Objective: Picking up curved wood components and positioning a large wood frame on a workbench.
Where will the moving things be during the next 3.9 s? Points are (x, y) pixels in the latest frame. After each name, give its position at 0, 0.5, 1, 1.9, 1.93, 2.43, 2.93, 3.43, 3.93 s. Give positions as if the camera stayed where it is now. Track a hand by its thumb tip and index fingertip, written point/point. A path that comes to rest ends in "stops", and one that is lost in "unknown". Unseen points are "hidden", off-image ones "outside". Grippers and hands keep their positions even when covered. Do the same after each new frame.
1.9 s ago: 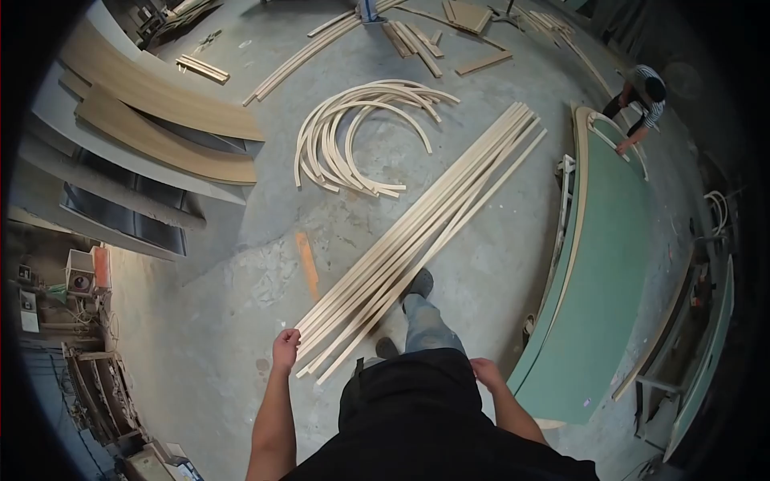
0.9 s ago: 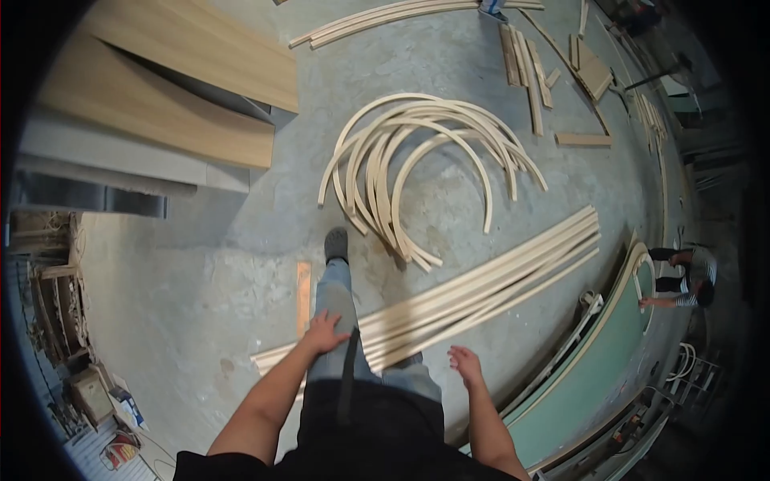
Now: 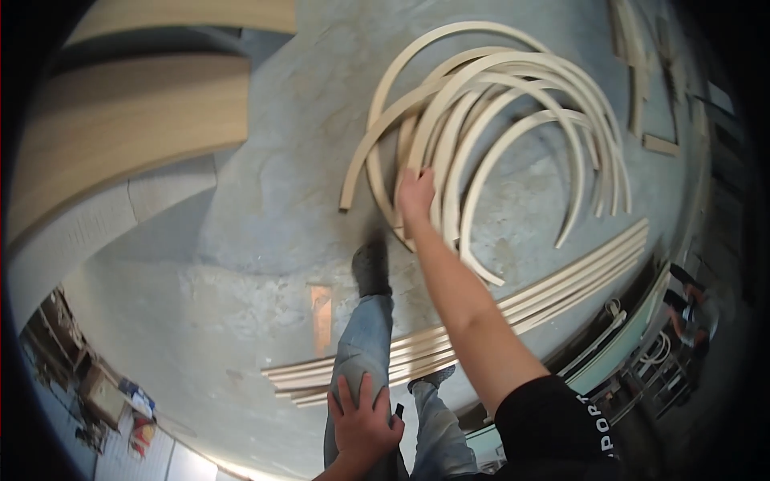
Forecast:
curved light wood strip: (523, 59) (660, 150) hidden (542, 445) (529, 443) (655, 357) (684, 376) (524, 421) (549, 420)
left hand: (394, 417)/(384, 393) (406, 418)/(400, 398) outside outside outside unknown
right hand: (406, 168)/(419, 170) (593, 387)/(601, 372) outside outside outside outside outside (542, 470)/(538, 470) outside/(545, 479)

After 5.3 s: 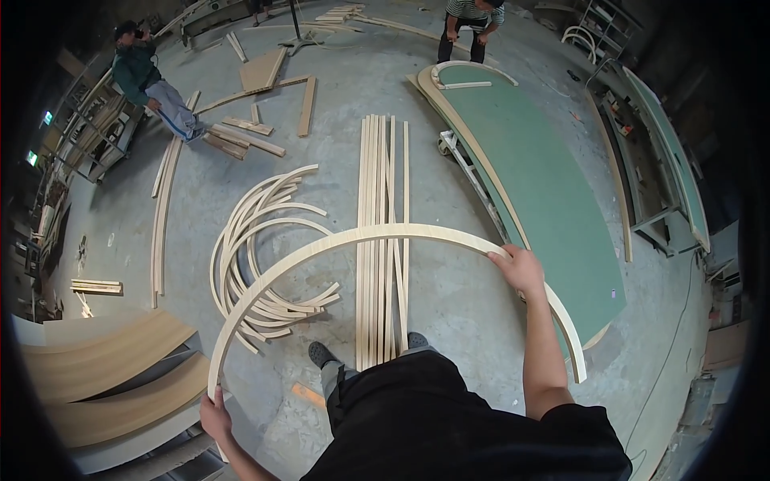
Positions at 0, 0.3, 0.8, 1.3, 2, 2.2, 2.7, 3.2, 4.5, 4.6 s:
curved light wood strip: (391, 230) (382, 214) (377, 212) (377, 213) (381, 211) (383, 210) (387, 206) (390, 202) (377, 255) (384, 260)
left hand: (217, 388)/(214, 400) (209, 387)/(210, 399) (206, 392)/(204, 399) (205, 395)/(203, 400) (206, 394)/(206, 403) (205, 393)/(207, 405) (203, 392)/(205, 406) (202, 387)/(204, 399) (262, 428)/(257, 429) (274, 435)/(268, 435)
right hand: (491, 256)/(503, 256) (499, 245)/(509, 244) (500, 246)/(511, 243) (500, 247)/(510, 244) (503, 248)/(512, 246) (503, 247)/(513, 245) (504, 245)/(515, 242) (508, 243)/(518, 239) (463, 252)/(478, 243) (452, 256)/(466, 245)

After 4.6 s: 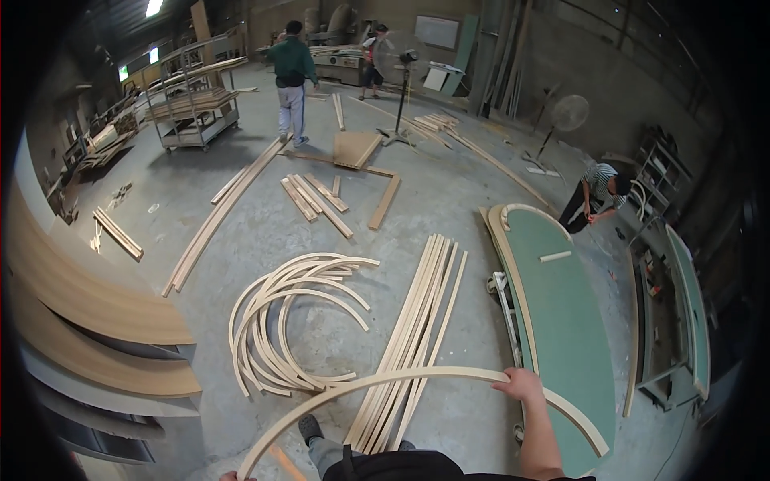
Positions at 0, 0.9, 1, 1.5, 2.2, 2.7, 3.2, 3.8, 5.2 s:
curved light wood strip: (423, 372) (261, 306) (253, 293) (263, 290) (285, 274) (293, 276) (293, 276) (293, 276) hidden
left hand: (254, 479)/(245, 475) (235, 442)/(227, 443) (235, 431)/(227, 433) (248, 385)/(243, 390) (251, 376)/(251, 379) (279, 401)/(283, 401) (349, 473)/(350, 469) outside outside
right hand: (494, 385)/(505, 379) (440, 437)/(449, 429) (440, 447)/(450, 440) (444, 475)/(452, 474) outside outside outside outside unknown

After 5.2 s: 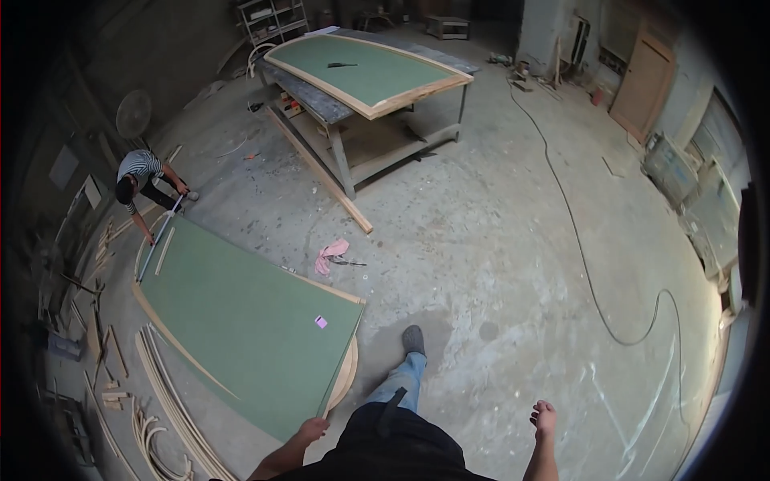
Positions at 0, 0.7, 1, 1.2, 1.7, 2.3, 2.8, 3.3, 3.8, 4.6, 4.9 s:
large arched wood frame with green panel: (361, 70) (361, 70) (361, 70) (361, 70) (391, 90) (382, 72) (377, 69) (378, 68) (374, 63) (367, 60) (366, 60)
left hand: (328, 424)/(328, 425) (380, 229)/(378, 229) (398, 216)/(393, 220) (389, 173)/(385, 179) (371, 137)/(367, 146) (366, 134)/(369, 146) (367, 137)/(364, 148) (365, 137)/(365, 148) (372, 127)/(372, 141) stops
right hand: (538, 405)/(535, 405) (517, 310)/(514, 314) (529, 237)/(526, 235) (521, 160)/(520, 164) (486, 97)/(489, 101) (470, 90)/(477, 98) (470, 89)/(476, 95) (470, 87)/(477, 94) (472, 87)/(480, 93) (465, 81)/(469, 86) (466, 79)/(467, 82)

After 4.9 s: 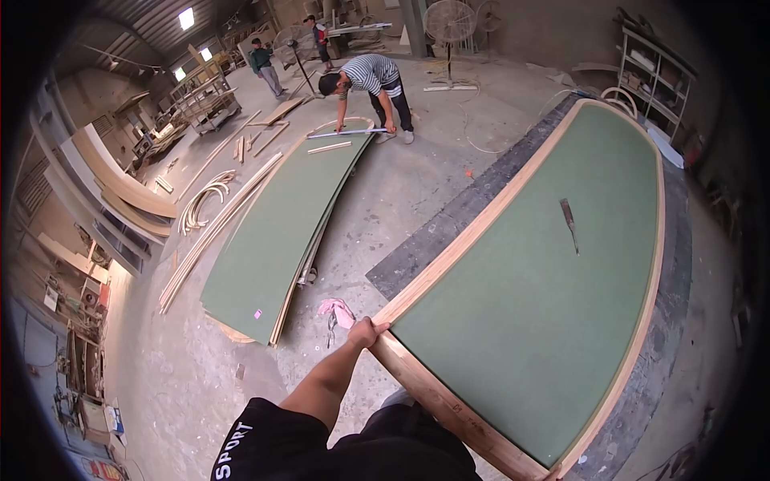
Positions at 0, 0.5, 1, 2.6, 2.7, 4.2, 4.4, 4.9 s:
large arched wood frame with green panel: (563, 253) (564, 252) (567, 271) (557, 312) (558, 312) (554, 269) stops
left hand: (390, 323)/(371, 325) (389, 322)/(370, 326) (377, 324)/(361, 328) (412, 395)/(435, 376) (413, 392)/(435, 376) (416, 393)/(436, 377) (426, 393)/(441, 370) (453, 366)/(453, 343)
right hand: (562, 465)/(567, 462) (560, 461)/(558, 468) (554, 465)/(549, 477) (492, 467)/(516, 443) (493, 467)/(517, 443) (494, 464)/(515, 443) (488, 461)/(516, 440) (514, 427)/(537, 415)

